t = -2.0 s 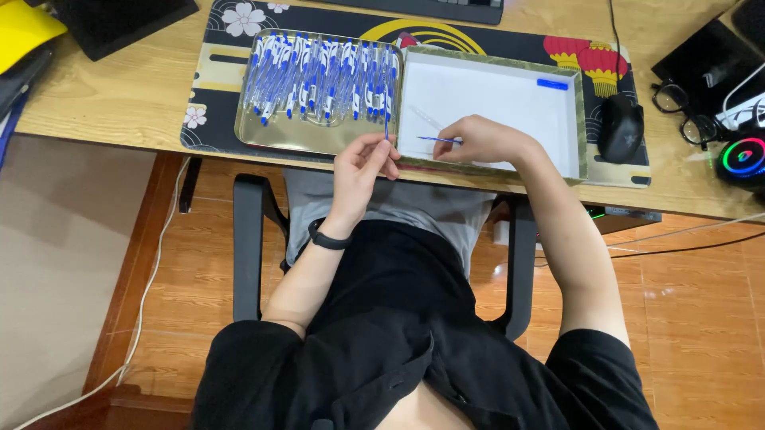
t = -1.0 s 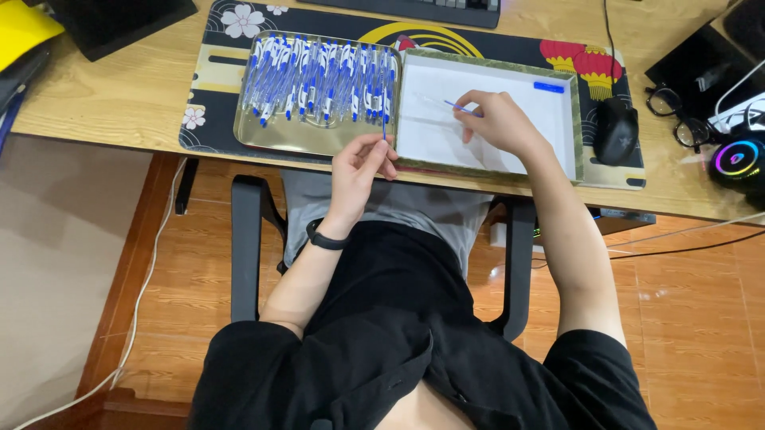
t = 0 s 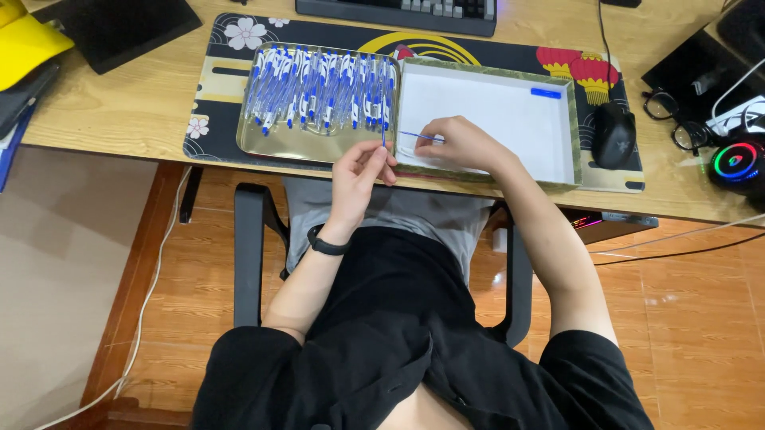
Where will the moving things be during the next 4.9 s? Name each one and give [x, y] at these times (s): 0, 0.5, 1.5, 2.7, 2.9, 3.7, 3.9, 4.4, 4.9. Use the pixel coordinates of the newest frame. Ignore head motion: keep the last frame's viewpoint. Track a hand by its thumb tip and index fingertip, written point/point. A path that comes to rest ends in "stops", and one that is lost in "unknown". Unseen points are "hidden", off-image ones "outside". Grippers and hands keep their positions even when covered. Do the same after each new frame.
thin blue ink refill: [423, 136] [433, 101] [417, 57] [405, 121] [464, 80] [539, 157] [539, 156] [544, 158] [532, 161]
thin blue ink refill: [384, 125] [397, 122] [391, 118] [391, 132] [445, 102] [509, 162] [520, 172] hidden hidden
left hand: [382, 151]/[390, 143] [389, 154]/[395, 146] [383, 151]/[389, 145] [393, 157]/[397, 152] [390, 156]/[398, 145] [391, 155]/[400, 142] [391, 156]/[400, 143] [379, 143]/[383, 125] [378, 129]/[371, 116]
right hand: [415, 154]/[419, 150] [422, 108]/[409, 103] [406, 64]/[426, 81] [383, 134]/[386, 144] [447, 91]/[436, 96] [537, 174]/[536, 181] [535, 173]/[535, 179] [527, 162]/[545, 187] [517, 165]/[504, 173]

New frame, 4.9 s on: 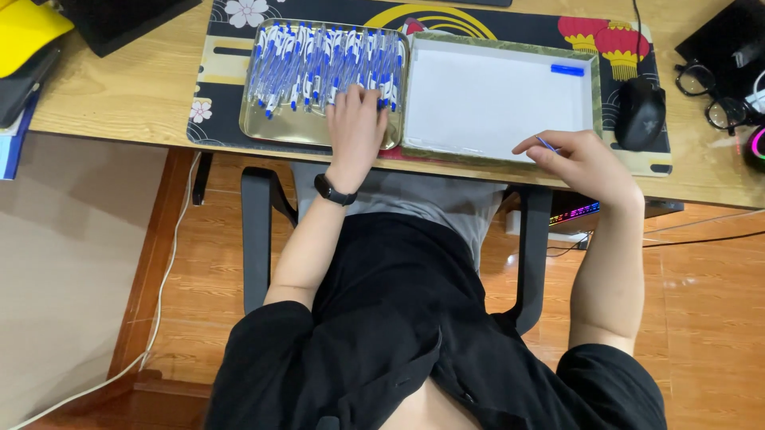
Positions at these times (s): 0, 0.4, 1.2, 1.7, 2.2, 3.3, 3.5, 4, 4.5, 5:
thin blue ink refill: [549, 146] [541, 156] [471, 169] [460, 182] [449, 200] [471, 156] [471, 157] [455, 173] [432, 196] [453, 177]
clear pen with blue and white grip: hidden hidden [354, 123] [382, 162] [420, 185] [408, 148] [403, 144] [401, 146] [401, 146] [409, 159]
left hand: [384, 111]/[377, 97] [373, 100]/[367, 103] [351, 129]/[350, 128] [387, 166]/[391, 169] [414, 180]/[415, 156] [416, 157]/[414, 129] [412, 153]/[407, 130] [406, 149]/[406, 127] [406, 151]/[401, 131] [418, 166]/[414, 147]
right hand: [532, 150]/[517, 158] [520, 157]/[502, 165] [454, 172]/[441, 177] [434, 173]/[420, 168] [419, 200]/[415, 197] [454, 151]/[448, 143] [455, 151]/[447, 143] [434, 165]/[427, 156] [415, 174]/[409, 165] [428, 170]/[424, 167]

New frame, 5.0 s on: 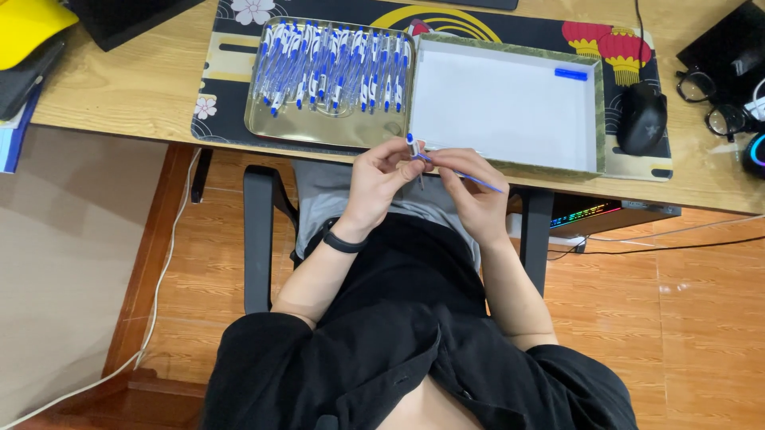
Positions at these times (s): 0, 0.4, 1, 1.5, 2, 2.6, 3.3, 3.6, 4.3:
thin blue ink refill: [461, 174] [489, 166] [488, 154] [503, 154] [552, 147] [504, 152] [518, 145] [577, 58] [561, 72]
clear pen with blue and white grip: [416, 156] [416, 156] [429, 168] [435, 172] [439, 165] [425, 168] [422, 157] [421, 149] [425, 150]
blue pen plunger: hidden hidden [451, 157] [460, 157] [497, 146] [457, 162] [477, 142] [559, 69] [566, 76]
left hand: [425, 164]/[421, 145] [427, 160]/[423, 142] [440, 171]/[431, 161] [443, 179]/[437, 165] [444, 177]/[445, 156] [445, 176]/[445, 170] [431, 162]/[438, 149] [429, 156]/[437, 148] [432, 155]/[441, 152]
right hand: [436, 167]/[432, 163] [472, 158]/[453, 160] [453, 159]/[455, 146] [462, 158]/[463, 152] [513, 141]/[506, 138] [467, 157]/[461, 151] [476, 149]/[477, 141] [563, 74]/[565, 75] [578, 73]/[587, 84]

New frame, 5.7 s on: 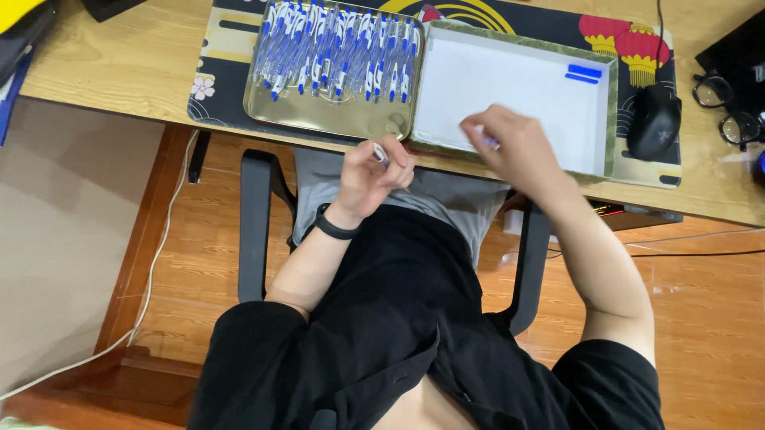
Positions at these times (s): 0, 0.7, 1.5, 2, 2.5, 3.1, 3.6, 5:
thin blue ink refill: [490, 141] [520, 126] [503, 112] [629, 79] [524, 123] [512, 119] [452, 115] [446, 8]
clear pen with blue and white grip: [381, 153] [414, 156] [451, 111] [560, 44] [511, 123] [498, 133] [449, 138] [460, 140]
thin blue ink refill: hidden hidden hidden [447, 130] [399, 106] [409, 109] [403, 108] [427, 105]
left hand: [370, 142]/[409, 164] [371, 180]/[392, 153] [441, 165]/[447, 154] [440, 164]/[447, 156] [403, 130]/[409, 118] [412, 135]/[418, 123] [405, 133]/[411, 121] [418, 143]/[428, 136]
right hand: [464, 128]/[462, 124] [457, 145]/[454, 133] [443, 124]/[437, 120] [561, 39]/[550, 28] [526, 135]/[521, 133] [503, 138]/[503, 132] [445, 131]/[446, 128] [437, 31]/[446, 49]

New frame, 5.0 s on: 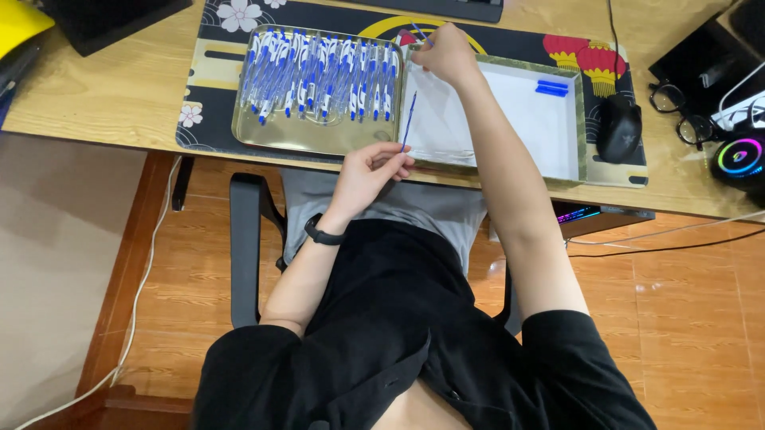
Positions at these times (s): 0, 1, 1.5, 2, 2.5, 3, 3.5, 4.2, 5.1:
thin blue ink refill: [420, 32] [415, 40] [420, 42] [417, 39] [395, 103] [535, 125] [534, 150] [549, 136] [506, 147]
thin blue ink refill: [409, 122] [402, 119] [403, 119] [387, 117] [386, 107] hidden hidden hidden hidden
left hand: [403, 157]/[411, 150] [395, 153]/[403, 148] [395, 153]/[404, 148] [384, 143]/[394, 142] [388, 144]/[391, 126] [376, 137]/[390, 132] [370, 136]/[384, 133] [351, 109]/[358, 103] [324, 106]/[322, 94]
right hand: [413, 54]/[422, 69] [416, 62]/[420, 76] [422, 70]/[424, 76] [407, 42]/[414, 67] [375, 114]/[360, 108] [525, 142]/[521, 138] [528, 172]/[528, 169] [537, 143]/[539, 167] [500, 156]/[487, 162]

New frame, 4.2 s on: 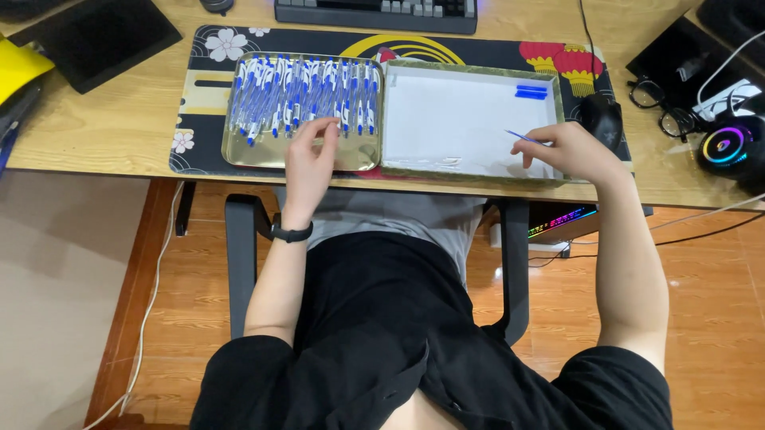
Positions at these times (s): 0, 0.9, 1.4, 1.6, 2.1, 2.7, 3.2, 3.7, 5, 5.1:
thin blue ink refill: [526, 139] [485, 152] [480, 157] [477, 157] [471, 159] [464, 159] [459, 162] [454, 164] [457, 172] [461, 174]
clear pen with blue and white grip: hidden hidden hidden hidden hidden hidden hidden [312, 108] [395, 163] [389, 166]
left hand: [333, 125]/[339, 120] [310, 125]/[307, 114] [303, 121]/[299, 112] [312, 124]/[304, 116] [316, 123]/[302, 120] [316, 118]/[307, 124] [334, 113]/[326, 118] [329, 119]/[320, 127] [411, 183]/[413, 172] [409, 182]/[409, 173]
right hand: [515, 146]/[519, 169] [480, 161]/[468, 168] [474, 164]/[462, 172] [471, 164]/[459, 172] [465, 166]/[454, 174] [459, 168]/[449, 178] [454, 169]/[445, 180] [450, 173]/[442, 183] [451, 160]/[427, 145] [454, 165]/[425, 153]

